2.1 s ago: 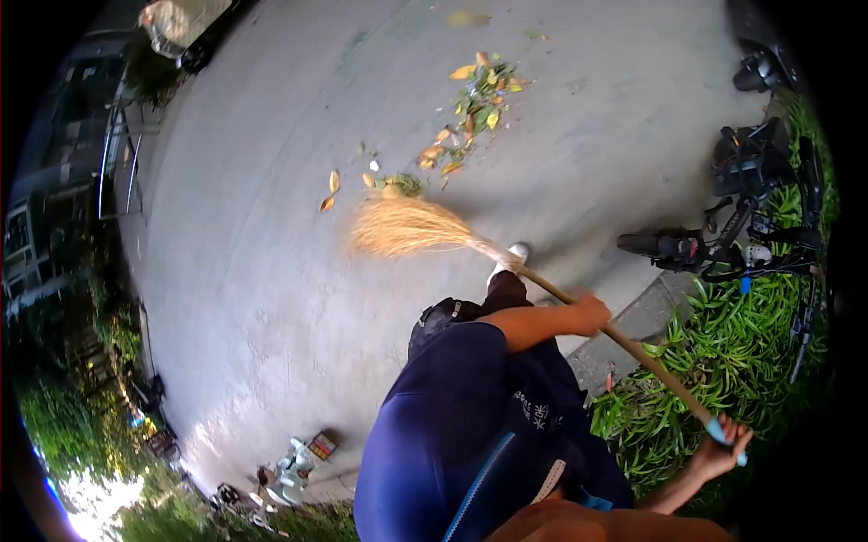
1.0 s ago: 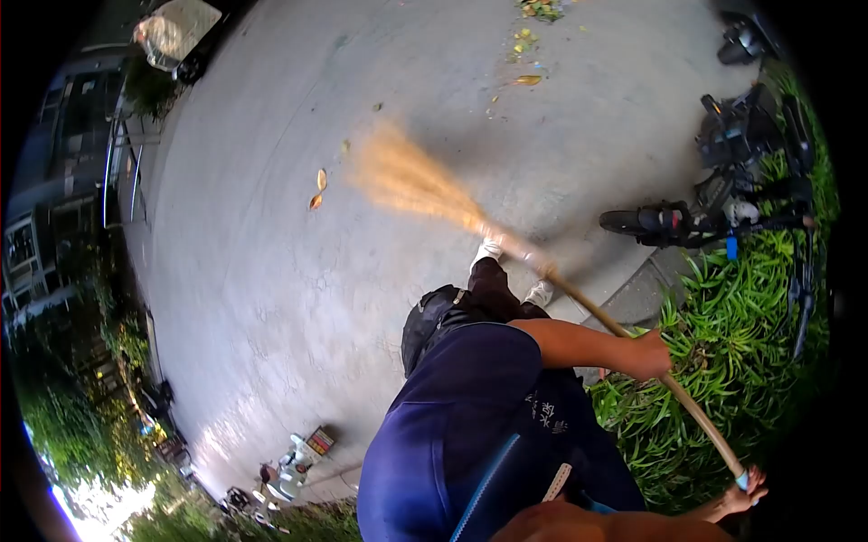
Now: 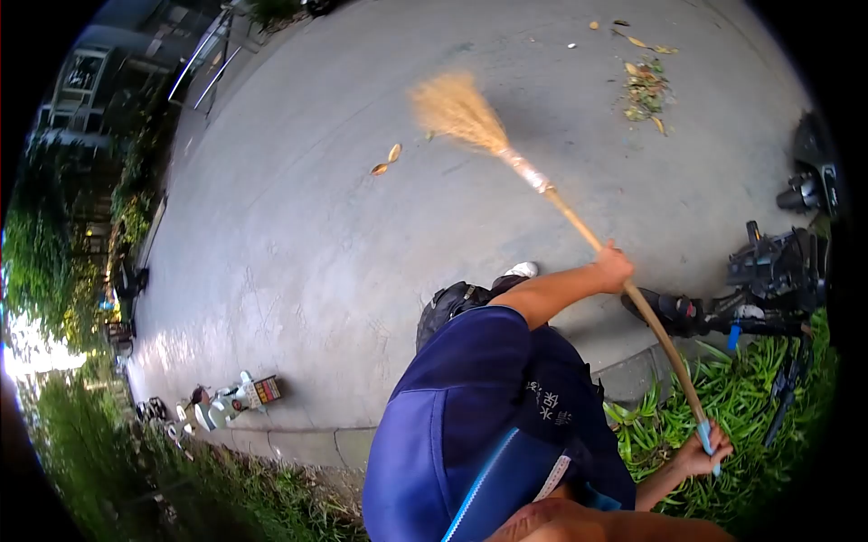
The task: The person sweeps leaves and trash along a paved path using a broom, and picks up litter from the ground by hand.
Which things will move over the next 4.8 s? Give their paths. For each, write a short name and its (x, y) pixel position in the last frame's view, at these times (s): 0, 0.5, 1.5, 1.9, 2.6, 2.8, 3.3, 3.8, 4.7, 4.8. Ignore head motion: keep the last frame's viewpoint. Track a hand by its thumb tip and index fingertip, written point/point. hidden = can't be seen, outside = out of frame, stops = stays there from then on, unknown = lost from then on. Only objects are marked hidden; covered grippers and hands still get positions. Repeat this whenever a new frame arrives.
straw broom with bamboo handle: (556, 201) (486, 169) (500, 35) (569, 1) outside outside outside outside outside outside
left hand: (615, 283)/(615, 279) (532, 224)/(533, 222) (529, 78)/(531, 79) (607, 45)/(608, 46) outside outside outside outside outside outside
right hand: (731, 444)/(717, 447) (699, 266)/(688, 273) (647, 29)/(646, 34) outside outside outside outside outside outside outside

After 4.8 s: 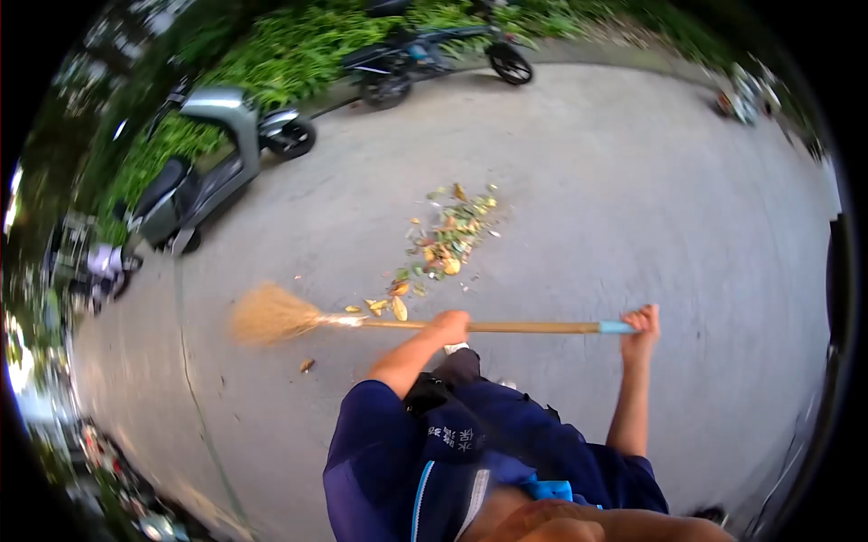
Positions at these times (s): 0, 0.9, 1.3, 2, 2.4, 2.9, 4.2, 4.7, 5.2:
straw broom with bamboo handle: (400, 324) (540, 213) (388, 220) (352, 118) (363, 158) (432, 342) (232, 367) (384, 480) (357, 468)
pile of leaves and litter: (452, 236) (452, 236) (452, 236) (452, 236) (452, 236) (452, 236) (305, 346) (307, 400) (279, 403)
left hand: (464, 333)/(464, 328) (560, 276)/(561, 275) (439, 259)/(442, 258) (402, 172)/(399, 168) (404, 206)/(405, 195) (519, 408)/(518, 402) (288, 373)/(289, 370) outside (408, 514)/(411, 511)
right hand: (658, 308)/(651, 320) (628, 379)/(621, 370) (576, 274)/(569, 272) (451, 235)/(461, 231) (419, 223)/(428, 213) (634, 463)/(621, 473) (314, 445)/(323, 458) outside outside

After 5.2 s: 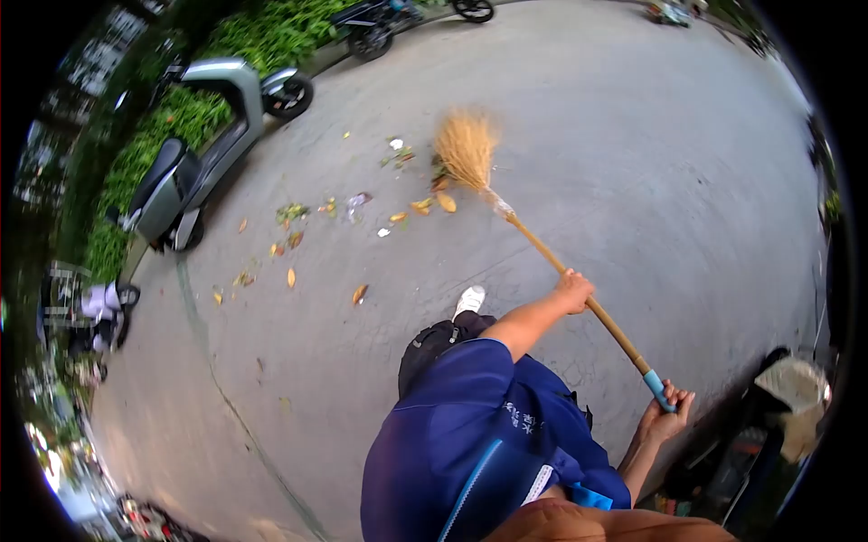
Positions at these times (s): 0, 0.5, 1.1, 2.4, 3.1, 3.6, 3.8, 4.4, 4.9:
straw broom with bamboo handle: (526, 233) (330, 234) (571, 290) (473, 139) (272, 132) (247, 157) (301, 124) (233, 135) (248, 160)
pile of leaves and litter: (414, 190) (254, 242) (230, 304) stops
left hand: (585, 304)/(585, 298) (387, 244)/(389, 243) (625, 400)/(628, 391) (549, 202)/(548, 197) (316, 144)/(315, 140) (302, 132)/(301, 132) (341, 73)/(339, 74) (279, 86)/(278, 88) (249, 138)/(249, 140)
right hand: (695, 394)/(681, 401) (520, 225)/(506, 235) (717, 531)/(706, 533) (730, 317)/(714, 315) (347, 68)/(344, 78) (379, 40)/(381, 44) outside outside (176, 102)/(181, 104)

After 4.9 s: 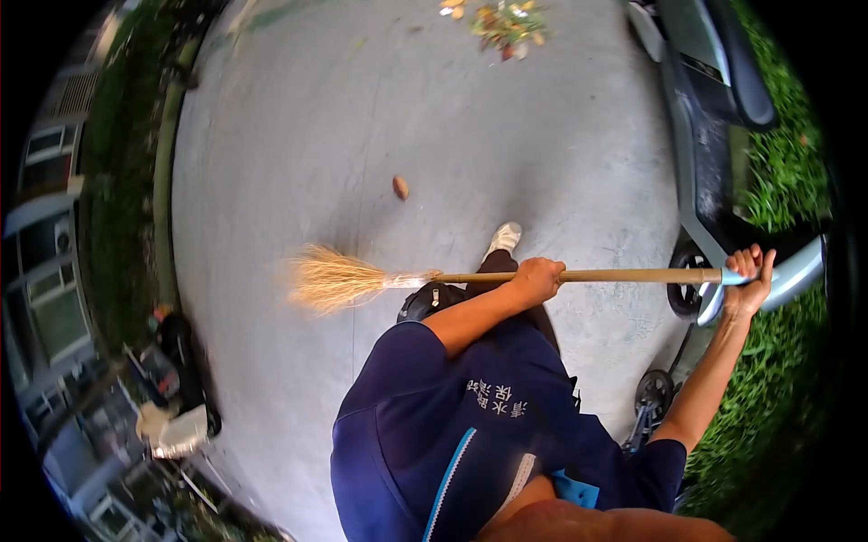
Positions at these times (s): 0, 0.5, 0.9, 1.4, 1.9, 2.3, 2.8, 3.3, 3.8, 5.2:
straw broom with bamboo handle: (468, 276) (558, 251) (638, 95) outside outside outside outside outside outside outside
pile of leaves and litter: (505, 24) (505, 24) outside (525, 11) stops
left hand: (560, 279)/(559, 275) (641, 255)/(642, 254) (680, 157)/(679, 155) (645, 45)/(646, 44) outside outside outside outside outside outside
right hand: (773, 252)/(756, 254) (820, 261)/(812, 272) (815, 282)/(808, 282) unknown

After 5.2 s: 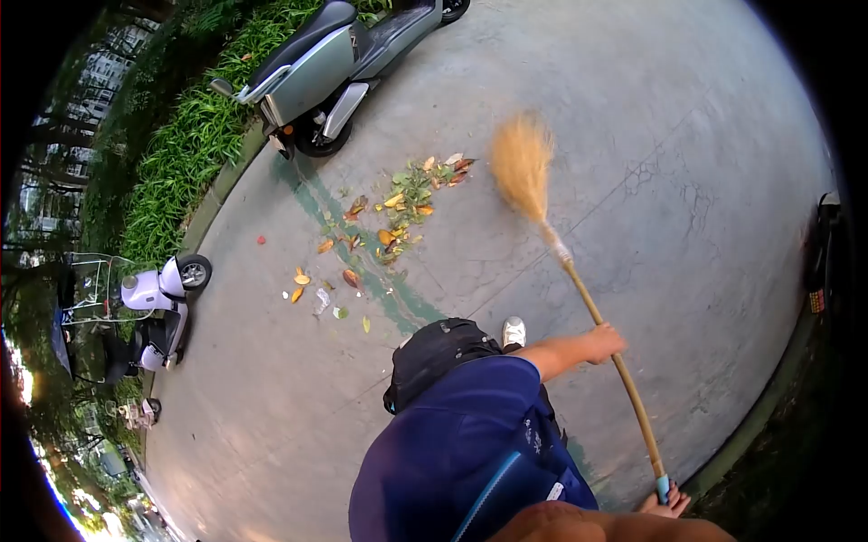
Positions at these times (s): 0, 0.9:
straw broom with bamboo handle: (572, 274) (280, 373)
pile of leaves and litter: (404, 203) (210, 400)
left hand: (604, 357)/(610, 352) (329, 369)/(329, 367)
right hand: (681, 500)/(680, 495) (415, 405)/(413, 400)

